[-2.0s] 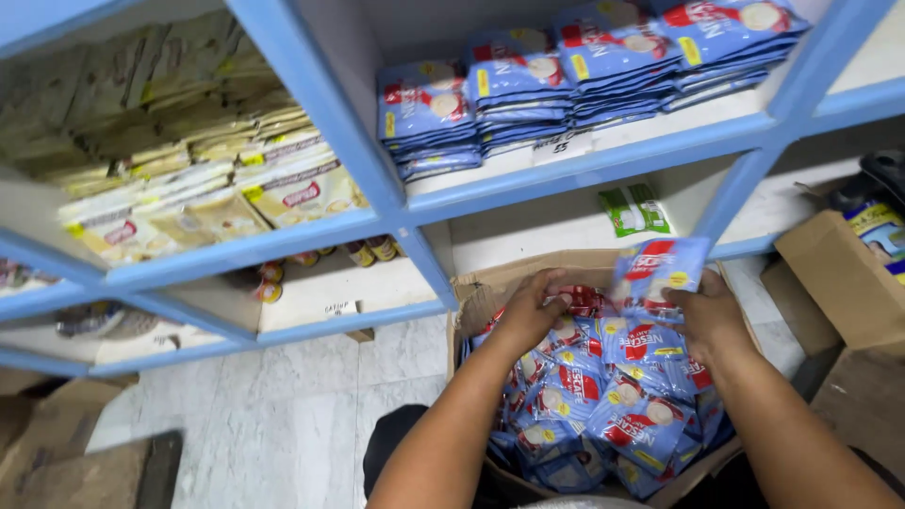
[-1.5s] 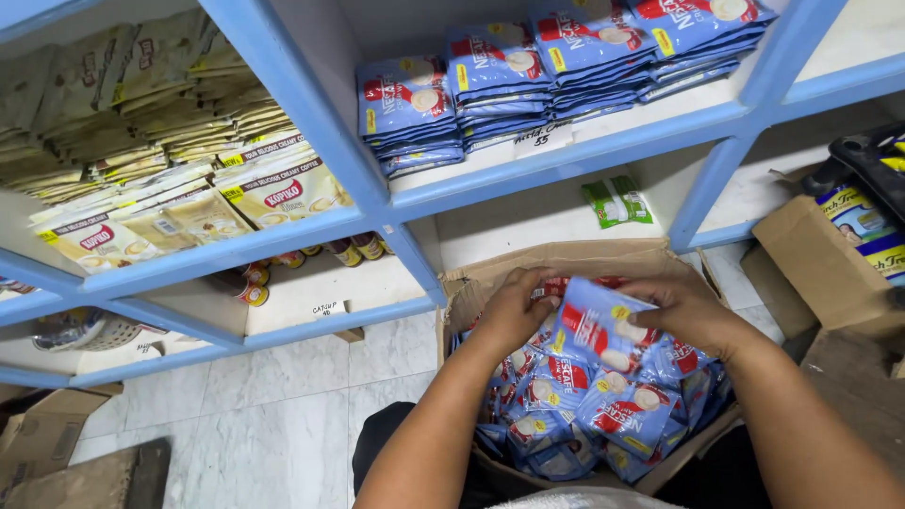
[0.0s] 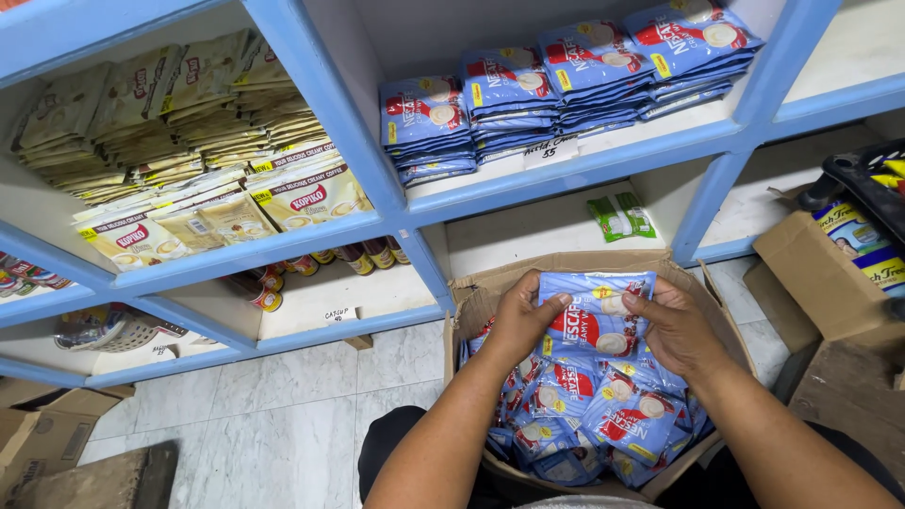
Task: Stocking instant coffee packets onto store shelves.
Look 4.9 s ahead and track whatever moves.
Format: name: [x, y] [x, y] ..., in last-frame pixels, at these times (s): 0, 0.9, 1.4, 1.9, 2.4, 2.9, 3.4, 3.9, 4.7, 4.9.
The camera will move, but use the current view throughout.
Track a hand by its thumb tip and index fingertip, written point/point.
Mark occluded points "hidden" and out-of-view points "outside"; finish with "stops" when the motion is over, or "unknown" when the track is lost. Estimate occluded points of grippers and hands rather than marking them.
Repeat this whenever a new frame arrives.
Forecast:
blue Nescafe coffee twin packet: [594, 314] [605, 308] [598, 311] [586, 305] [584, 306] [632, 285] [607, 296] [602, 304] stops
left hand: [567, 299]/[566, 287] [572, 309]/[575, 298] [566, 305]/[568, 297] [556, 297]/[558, 289] [549, 291]/[556, 286] [539, 291]/[543, 281] [564, 316]/[567, 289] [564, 326]/[568, 301] stops
right hand: [627, 296]/[613, 279] [637, 289]/[621, 266] [632, 296]/[618, 282] [611, 328]/[600, 307] [616, 324]/[599, 297] [651, 298]/[653, 290] [636, 305]/[631, 291] [631, 304]/[624, 301] stops

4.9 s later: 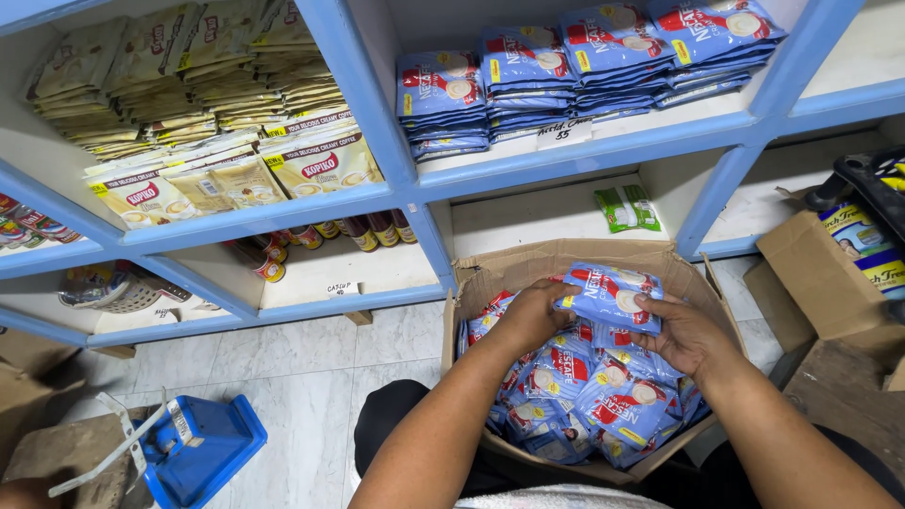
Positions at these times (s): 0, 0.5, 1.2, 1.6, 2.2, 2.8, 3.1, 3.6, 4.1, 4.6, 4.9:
blue Nescafe coffee twin packet: [611, 296] [612, 296] [615, 297] [615, 296] [603, 216] [459, 25] [452, 40] [444, 44] [447, 37] [465, 35] hidden
left hand: [573, 320]/[579, 290] [572, 319]/[581, 291] [572, 319]/[582, 292] [572, 317]/[582, 292] [548, 260]/[556, 236] [430, 93]/[427, 69] [429, 95]/[425, 59] [446, 124]/[444, 87] [444, 148]/[451, 130] [450, 146]/[459, 130] [477, 175]/[487, 160]
right hand: [639, 298]/[632, 294] [639, 299]/[632, 295] [642, 298]/[636, 295] [646, 298]/[637, 291] [625, 248]/[627, 207] [497, 65]/[493, 21] [487, 42]/[490, 29] [478, 55]/[487, 14] [456, 87]/[444, 48] [474, 82]/[455, 48] [530, 184]/[519, 160]

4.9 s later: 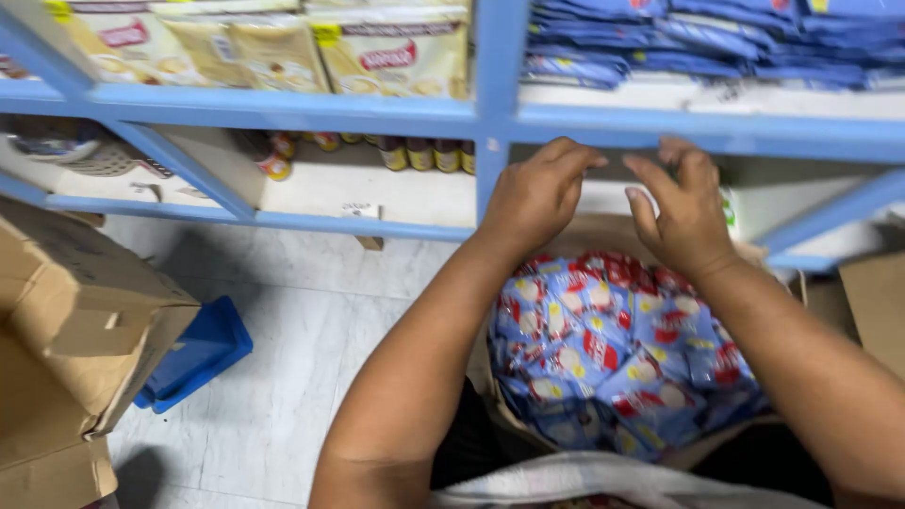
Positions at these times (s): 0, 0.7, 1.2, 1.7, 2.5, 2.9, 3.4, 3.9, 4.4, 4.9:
blue Nescafe coffee twin packet: [635, 421] [635, 421] [632, 399] [653, 369] [696, 298] [731, 296] [708, 301] [681, 299] [696, 303] [710, 317]
left hand: [582, 176]/[603, 161] [633, 302]/[656, 293] [628, 318]/[647, 303] [643, 324]/[658, 285] [641, 264]/[645, 247] [669, 306]/[673, 274] [666, 298]/[660, 285] [645, 290]/[634, 282] [646, 290]/[639, 282] [657, 309]/[658, 286]
right hand: [632, 194]/[632, 161] [643, 407]/[648, 369] [641, 385]/[638, 367] [686, 356]/[672, 330] [678, 330]/[687, 285] [717, 327]/[726, 281] [707, 319]/[707, 285] [702, 308]/[682, 304] [725, 309]/[704, 288] [711, 331]/[701, 290]

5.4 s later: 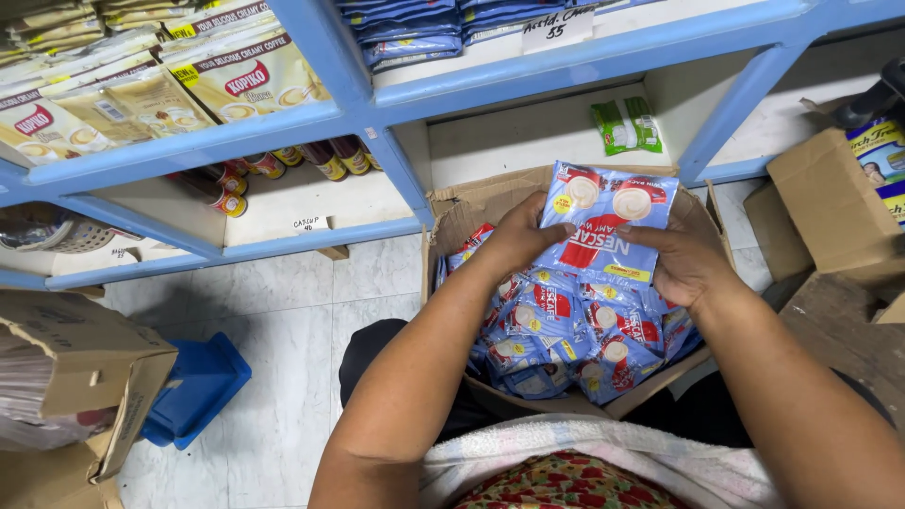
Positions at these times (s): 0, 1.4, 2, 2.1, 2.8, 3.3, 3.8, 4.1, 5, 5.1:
blue Nescafe coffee twin packet: [607, 222] [611, 212] [602, 207] [598, 206] [586, 207] [618, 172] [649, 164] [654, 166] [623, 210] [621, 204]
left hand: [573, 232]/[570, 210] [549, 206]/[550, 185] [558, 234]/[558, 217] [558, 234]/[555, 218] [549, 219]/[539, 215] [578, 212]/[566, 204] [573, 197]/[569, 155] [584, 209]/[587, 151] [584, 215]/[584, 202] [582, 212]/[582, 197]
right hand: [621, 235]/[615, 204] [640, 221]/[622, 178] [636, 207]/[616, 178] [632, 205]/[614, 181] [616, 218]/[606, 201] [617, 204]/[604, 182] [661, 195]/[654, 152] [667, 191]/[648, 158] [654, 194]/[644, 192] [656, 189]/[640, 192]

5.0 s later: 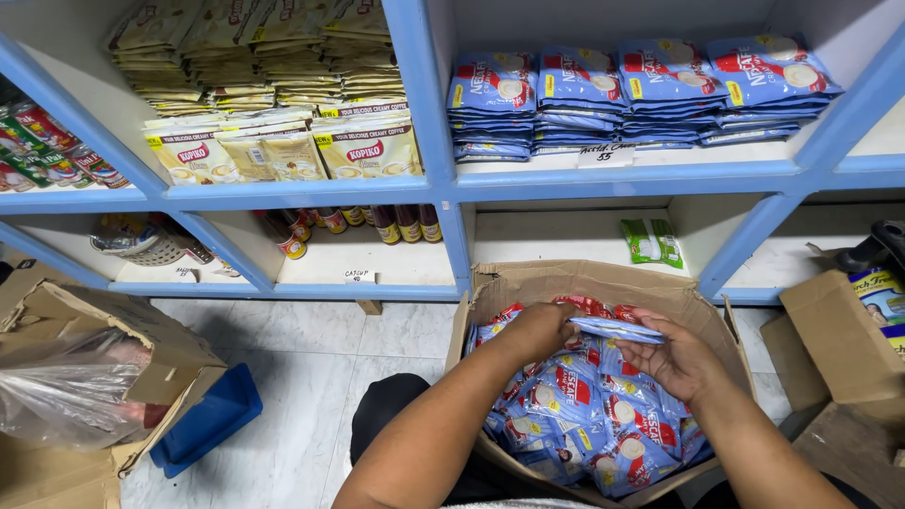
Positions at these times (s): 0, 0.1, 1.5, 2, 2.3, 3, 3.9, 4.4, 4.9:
blue Nescafe coffee twin packet: [617, 329] [615, 324] [603, 110] [523, 41] [509, 56] [497, 59] hidden hidden hidden
left hand: [578, 329]/[580, 316] [577, 325]/[578, 312] [548, 144]/[551, 116] [495, 93]/[485, 51] [498, 118]/[483, 65] [488, 161]/[497, 142] [506, 195]/[521, 178] [588, 343]/[606, 330] [578, 344]/[596, 335]
right hand: [648, 320]/[639, 317] [649, 316]/[635, 316] [636, 148]/[630, 110] [555, 70]/[549, 31] [540, 77]/[535, 48] [512, 73]/[509, 42] [557, 291]/[555, 272] [600, 444]/[583, 400] [595, 423]/[586, 413]

